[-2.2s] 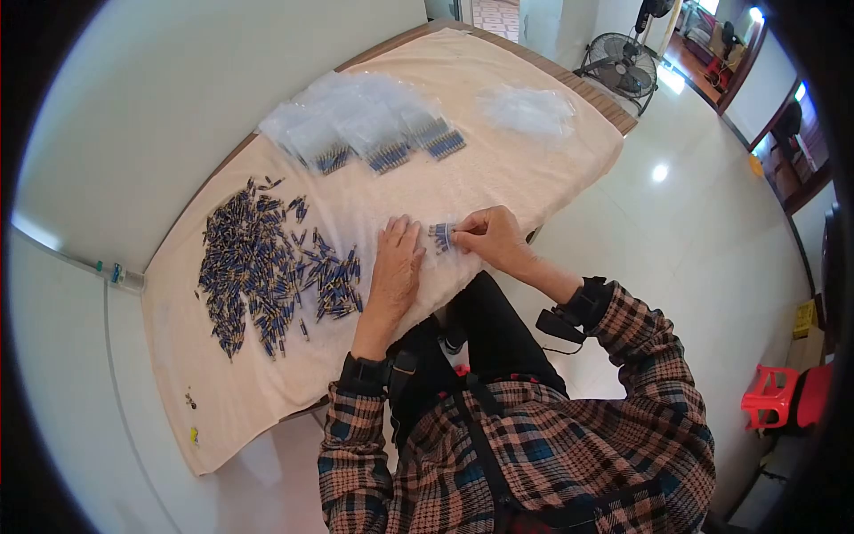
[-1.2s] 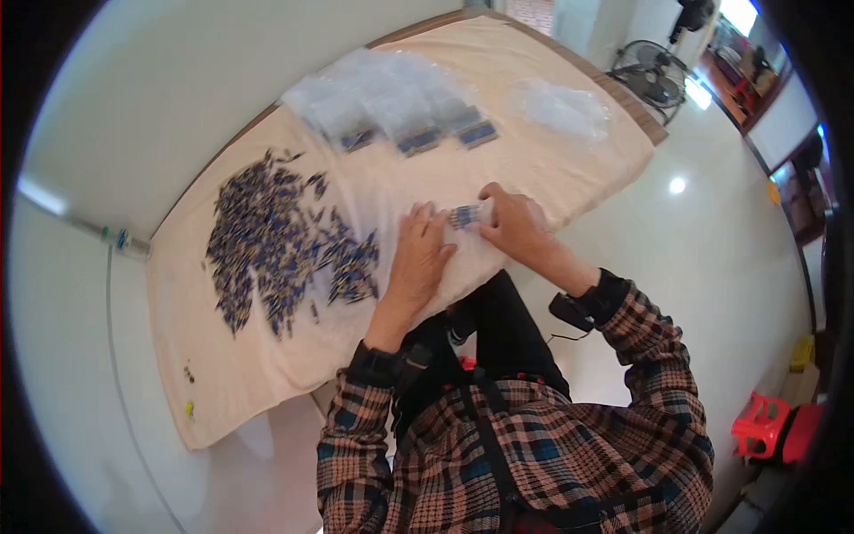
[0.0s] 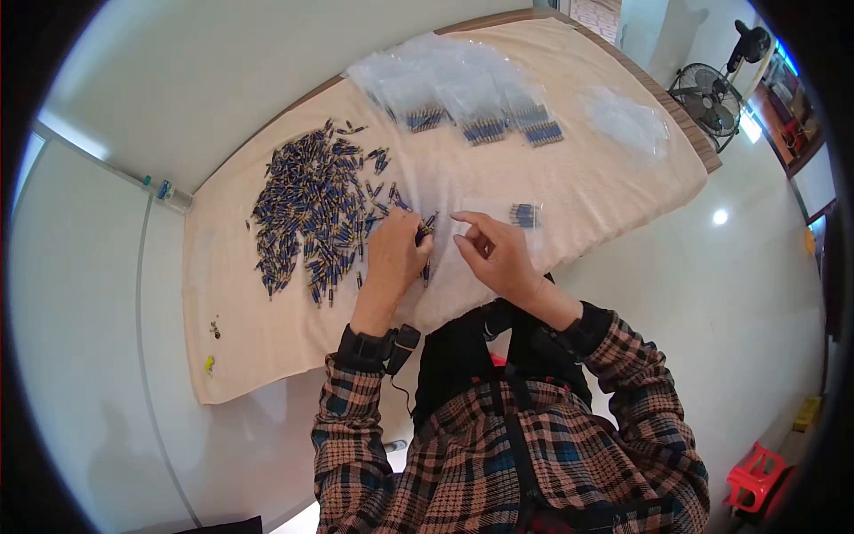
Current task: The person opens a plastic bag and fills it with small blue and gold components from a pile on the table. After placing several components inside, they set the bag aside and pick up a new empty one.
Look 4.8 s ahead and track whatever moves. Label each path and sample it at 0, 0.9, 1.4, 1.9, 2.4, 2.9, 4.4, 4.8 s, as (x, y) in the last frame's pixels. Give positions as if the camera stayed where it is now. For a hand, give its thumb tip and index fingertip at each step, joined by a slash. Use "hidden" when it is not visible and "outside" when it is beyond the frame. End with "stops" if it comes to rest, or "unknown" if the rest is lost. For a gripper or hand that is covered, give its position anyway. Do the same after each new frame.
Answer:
bunch of blue and gold components: (420, 234) (427, 237) (429, 235) (439, 243) (445, 238) (442, 242) (445, 251) (449, 250)
left hand: (427, 238)/(417, 229) (432, 241)/(431, 234) (430, 233)/(431, 231) (431, 228)/(435, 230) (428, 224)/(439, 227) (439, 234)/(448, 235) (437, 235)/(435, 225) (446, 238)/(446, 237)
right hand: (458, 241)/(454, 217) (444, 241)/(440, 225) (449, 244)/(440, 219) (449, 256)/(442, 229) (461, 238)/(455, 221) (446, 249)/(444, 241) (448, 250)/(444, 246) (452, 241)/(447, 239)

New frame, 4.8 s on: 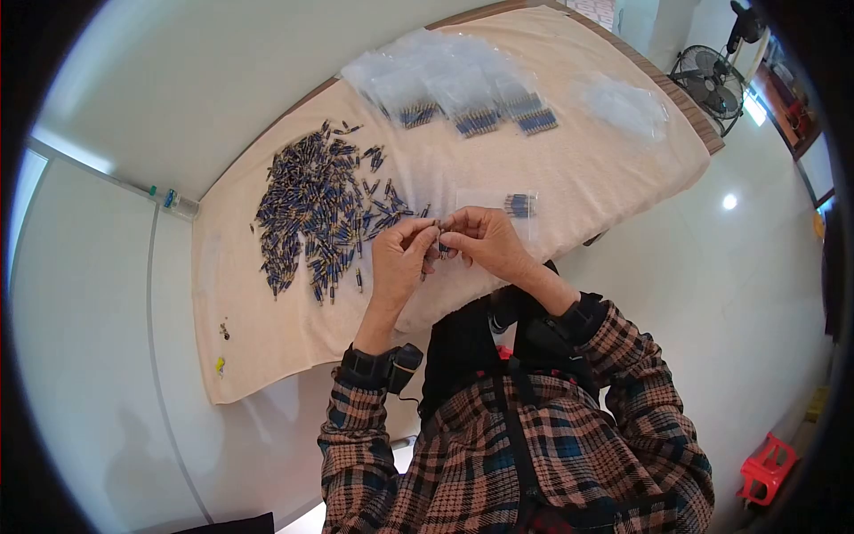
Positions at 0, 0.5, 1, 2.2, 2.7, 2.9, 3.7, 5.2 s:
bunch of blue and gold components: (442, 243) (441, 241) (444, 246) (550, 221) (530, 221) (518, 224) (517, 221) hidden
left hand: (438, 231)/(438, 230) (437, 237)/(435, 237) (441, 251)/(445, 259) (475, 224)/(482, 206) (477, 229)/(483, 211) (477, 230)/(481, 212) (515, 253)/(513, 239) (405, 263)/(402, 250)
right hand: (445, 234)/(440, 232) (445, 236)/(433, 228) (447, 243)/(440, 237) (564, 216)/(562, 215) (542, 223)/(541, 222) (533, 228)/(535, 221) (538, 231)/(539, 213) (534, 216)/(527, 191)

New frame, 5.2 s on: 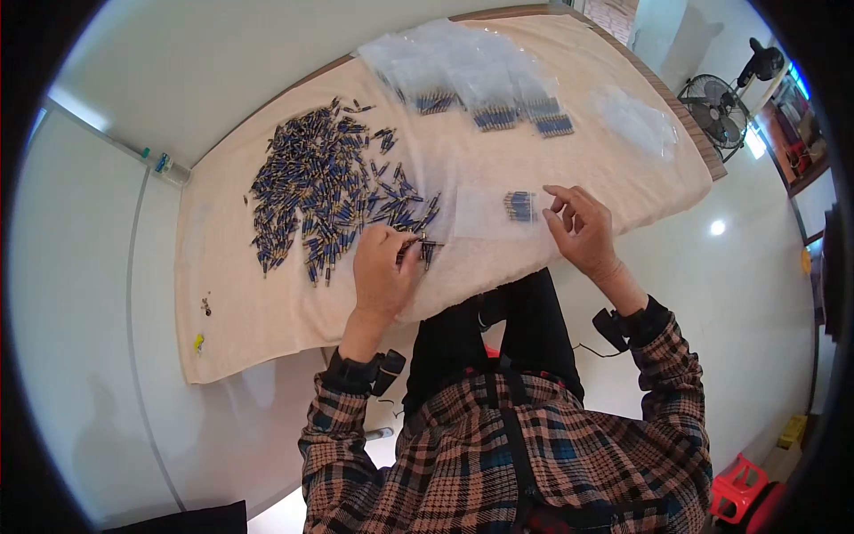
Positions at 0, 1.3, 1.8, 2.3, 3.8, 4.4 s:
bunch of blue and gold components: (411, 248) (427, 246) (432, 236) (434, 238) (499, 278) (557, 225)
left hand: (414, 250)/(412, 236) (431, 254)/(417, 249) (433, 244)/(424, 238) (433, 242)/(431, 242) (493, 274)/(493, 278) (488, 221)/(488, 208)
right hand: (549, 216)/(546, 191) (454, 241)/(455, 229) (444, 245)/(442, 239) (440, 242)/(442, 237) (504, 288)/(505, 258) (572, 225)/(571, 227)

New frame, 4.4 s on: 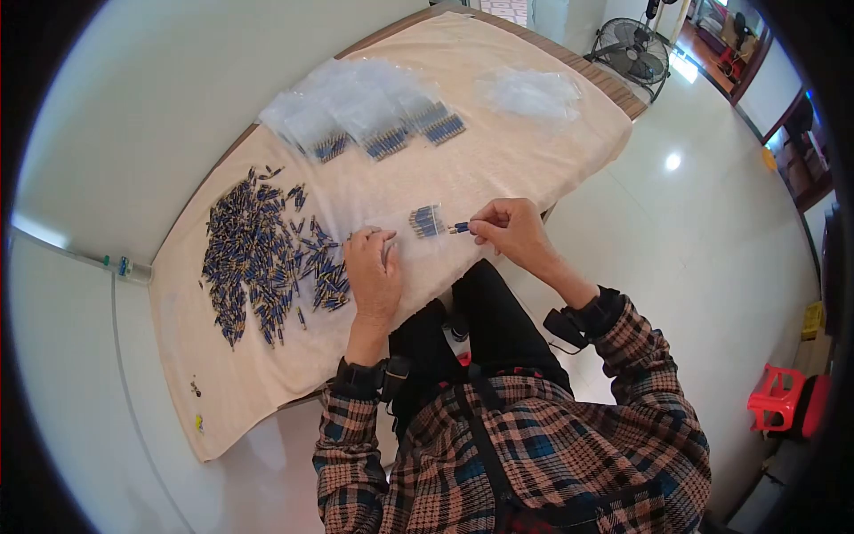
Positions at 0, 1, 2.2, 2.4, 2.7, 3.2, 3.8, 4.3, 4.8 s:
clear plastic zip bag: (406, 236) (405, 234) (405, 234) (405, 234) (405, 234) (408, 235) (409, 234) (408, 235) (405, 255)
bunch of blue and gold components: (460, 228) (448, 253) (449, 271) (459, 267) (467, 243) (455, 230) (439, 230) (433, 240) hidden
left hand: (395, 247)/(390, 235) (438, 258)/(439, 254) (442, 269)/(444, 267) (447, 269)/(449, 267) (441, 250)/(437, 246) (446, 236)/(430, 239) (434, 237)/(430, 242) (410, 236)/(409, 207) (389, 237)/(388, 211)
right hand: (475, 223)/(476, 225) (458, 251)/(455, 249) (460, 277)/(452, 273) (471, 271)/(464, 269) (484, 244)/(481, 242) (468, 226)/(469, 230) (450, 239)/(449, 231) (453, 259)/(456, 221) (439, 246)/(440, 202)

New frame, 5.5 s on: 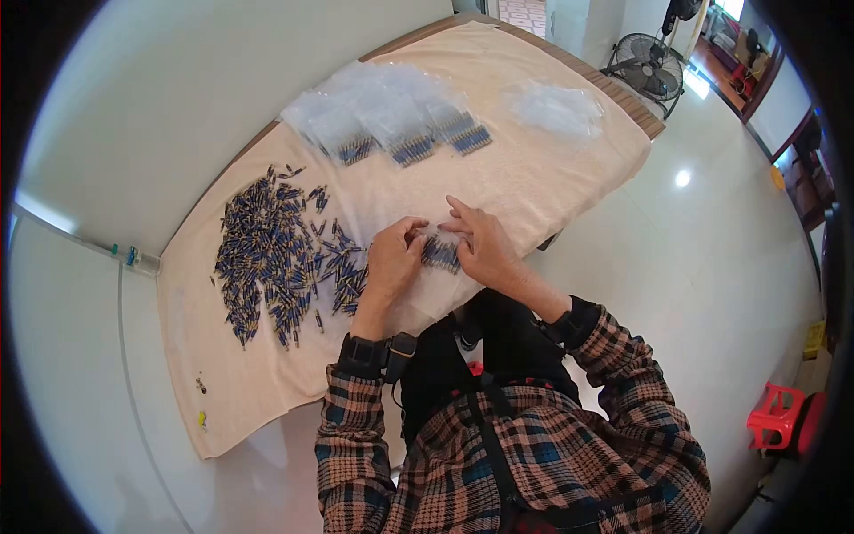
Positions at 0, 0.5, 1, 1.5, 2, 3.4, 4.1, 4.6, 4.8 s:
clear plastic zip bag: (432, 270) (431, 275) (433, 280) (435, 284) (427, 288) (381, 204) (342, 122) stops
left hand: (420, 238)/(423, 223) (419, 244)/(423, 227) (421, 245)/(425, 230) (415, 246)/(429, 228) (412, 246)/(428, 230) (386, 285)/(382, 272) (422, 304)/(422, 297) stops
right hand: (466, 241)/(453, 196) (451, 243)/(448, 197) (444, 243)/(440, 200) (461, 254)/(458, 208) (449, 256)/(444, 216) (397, 175)/(398, 173) (348, 111)/(340, 102) (467, 145)/(456, 129) (559, 139)/(565, 113)

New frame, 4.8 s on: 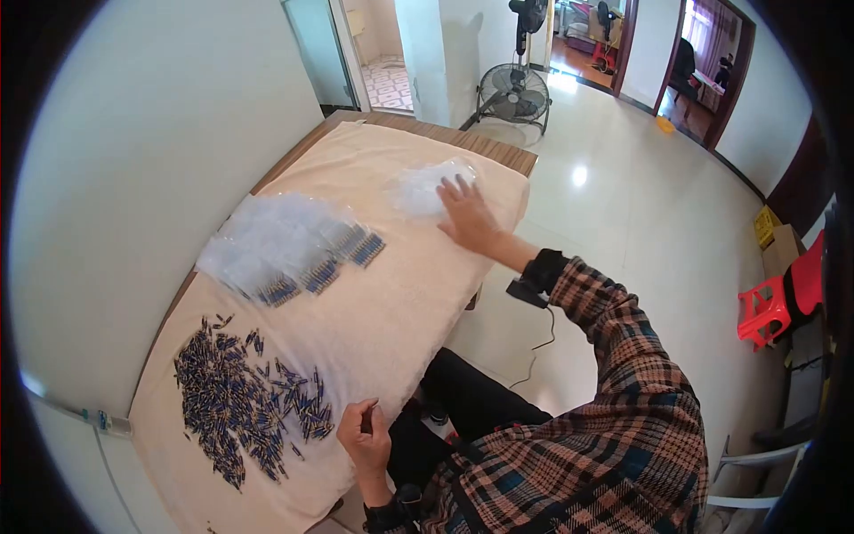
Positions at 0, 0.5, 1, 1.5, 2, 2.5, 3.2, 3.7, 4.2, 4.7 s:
clear plastic zip bag: (435, 192) (435, 232) (435, 208) (381, 411) (360, 414) (369, 392) (385, 399) (390, 389) (388, 383) (385, 397)
left hand: (375, 407)/(374, 402) (373, 405)/(373, 402) (376, 405)/(375, 401) (350, 401)/(364, 384) (362, 397)/(364, 396) (362, 379)/(371, 376) (376, 383)/(382, 380) (381, 385)/(378, 389) (389, 383)/(384, 385) (375, 385)/(374, 386)
right hand: (441, 220)/(440, 195) (453, 252)/(447, 240) (455, 193)/(447, 200) (382, 365)/(382, 376) (375, 389)/(366, 366) (386, 384)/(388, 372) (395, 378)/(391, 373) (400, 375)/(397, 384) (392, 374)/(401, 366) (389, 388)/(400, 380)

